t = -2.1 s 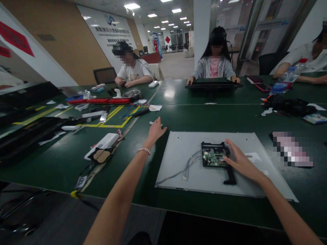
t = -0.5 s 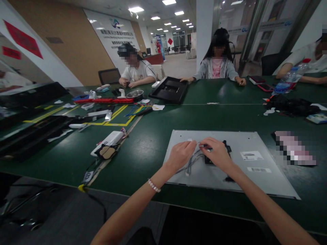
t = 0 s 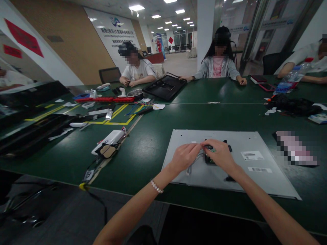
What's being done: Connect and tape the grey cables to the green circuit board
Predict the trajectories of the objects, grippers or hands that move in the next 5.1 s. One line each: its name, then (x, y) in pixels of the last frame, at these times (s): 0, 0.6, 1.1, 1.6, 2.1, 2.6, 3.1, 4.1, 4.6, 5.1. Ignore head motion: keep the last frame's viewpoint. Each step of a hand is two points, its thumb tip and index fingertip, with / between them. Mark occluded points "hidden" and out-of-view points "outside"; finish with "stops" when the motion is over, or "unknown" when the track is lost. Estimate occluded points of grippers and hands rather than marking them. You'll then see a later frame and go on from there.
long white tape strip: (194, 143) (183, 143) (185, 145) (185, 145) (185, 145) (185, 145) (190, 144) (197, 158) (197, 158) (195, 155)
small white tape piece: (202, 145) (225, 141) (222, 141) (219, 140) (220, 140) (224, 140) stops
left hand: (158, 150)/(158, 149) (154, 154)/(150, 153) (172, 166)/(173, 153) (171, 160)/(174, 151) (171, 161)/(174, 151) (166, 155)/(168, 144) (142, 143)/(143, 137) (150, 151)/(152, 151) (151, 160)/(155, 158) (153, 166)/(158, 160)
right hand: (163, 148)/(158, 147) (179, 140)/(176, 140) (179, 142)/(174, 142) (179, 141)/(175, 142) (179, 142)/(175, 141) (185, 142)/(180, 139) (189, 151)/(183, 148) (164, 168)/(157, 161) (162, 171)/(155, 167) (162, 169)/(155, 167)

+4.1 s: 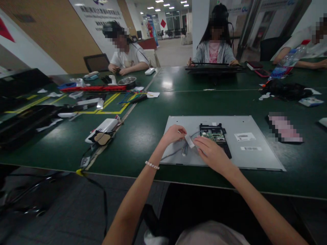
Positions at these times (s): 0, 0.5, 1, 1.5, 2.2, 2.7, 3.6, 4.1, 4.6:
grey metal display panel: (216, 140) (216, 140) (216, 140) (216, 140) (216, 140) (213, 140) (200, 140) (184, 136) (171, 134)
long white tape strip: (189, 141) (189, 140) (187, 138) (186, 138) (190, 140) (135, 126) stops
left hand: (144, 136)/(146, 136) (145, 143)/(148, 141) (147, 149)/(152, 144) (147, 148)/(151, 142) (149, 146)/(150, 141) (126, 139)/(123, 133) (155, 145)/(154, 133) (196, 160)/(191, 146) (179, 158)/(175, 144)
right hand: (158, 149)/(150, 144) (156, 152)/(149, 150) (156, 151)/(149, 150) (152, 159)/(147, 149) (173, 160)/(169, 148) (224, 141)/(221, 136) (211, 139)/(209, 134) (192, 139)/(190, 131) (170, 142)/(171, 130)

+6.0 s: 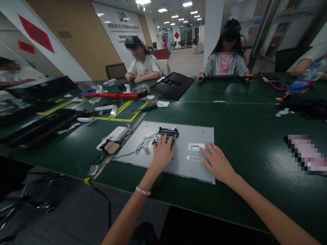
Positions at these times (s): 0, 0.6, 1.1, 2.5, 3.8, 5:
green circuit board in black bracket: (166, 138) (160, 132) stops
long white tape strip: (146, 142) (146, 142) hidden (142, 134) (165, 120) (165, 120)
small white tape piece: (173, 129) (173, 129) (169, 120) (168, 118) (168, 118) hidden
left hand: (132, 147)/(132, 139) (127, 139)/(127, 133) (127, 124)/(128, 122) (105, 140)/(107, 136) (113, 119)/(113, 117) (100, 128)/(102, 128)
right hand: (161, 159)/(159, 149) (161, 159)/(159, 149) (161, 159)/(159, 149) (161, 159)/(159, 149) (161, 158)/(159, 148) (188, 153)/(186, 144)

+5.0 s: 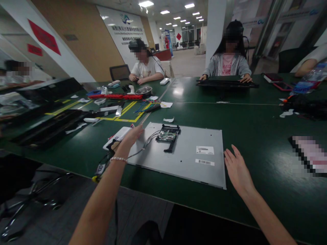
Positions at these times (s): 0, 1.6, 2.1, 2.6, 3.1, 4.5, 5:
grey metal display panel: (180, 152) (197, 161) (217, 163) (228, 165) (236, 167) (240, 164) (240, 164)
green circuit board in black bracket: (168, 135) (168, 135) (168, 135) (168, 135) (168, 135) (219, 147) (235, 157)
left hand: (104, 128)/(106, 128) (109, 137)/(114, 135) (122, 138)/(127, 135) (131, 139)/(132, 135) (135, 141)/(130, 135) (142, 145)/(136, 137) (142, 145)/(138, 137)
right hand: (192, 153)/(190, 145) (225, 159)/(212, 151) (238, 166)/(230, 163) unknown

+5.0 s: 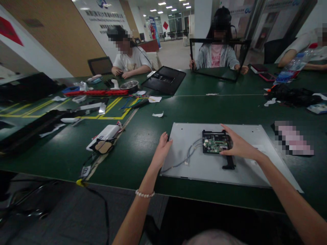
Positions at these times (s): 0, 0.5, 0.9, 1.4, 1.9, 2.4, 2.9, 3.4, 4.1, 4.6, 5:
long white tape strip: (158, 114) (158, 114) (158, 114) (158, 114) (158, 114) (158, 114) (159, 114) (172, 119) (190, 136) (189, 141) (190, 139)
left hand: (131, 141)/(127, 133) (137, 144)/(133, 135) (141, 150)/(136, 138) (139, 148)/(132, 135) (137, 149)/(131, 137) (123, 123)/(122, 120) (119, 118)/(121, 120) (129, 123)/(130, 123) (143, 137)/(145, 137) stops
right hand: (178, 153)/(178, 126) (186, 157)/(188, 131) (196, 162)/(197, 138) (190, 159)/(191, 136) (177, 154)/(176, 130) (184, 142)/(183, 128) (187, 140)/(183, 133) (178, 143)/(172, 139) (151, 135)/(148, 136) (159, 138)/(152, 132) (155, 138)/(149, 136)

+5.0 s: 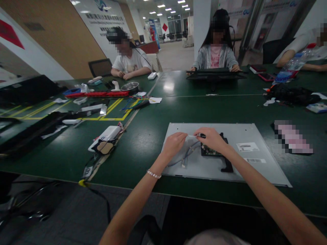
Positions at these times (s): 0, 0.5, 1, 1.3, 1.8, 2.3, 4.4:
long white tape strip: (191, 137) (189, 146) (188, 149) (186, 145) (188, 148) (191, 151) (193, 150)
left hand: (144, 139)/(147, 137) (135, 142)/(139, 139) (137, 143)/(140, 138) (149, 154)/(152, 150) (150, 154)/(150, 148) (148, 149)/(149, 144) (147, 147)/(149, 143)
right hand: (155, 138)/(150, 136) (154, 150)/(151, 152) (155, 160)/(149, 157) (154, 163)/(149, 159) (153, 182)/(150, 163) (162, 174)/(156, 161) unknown

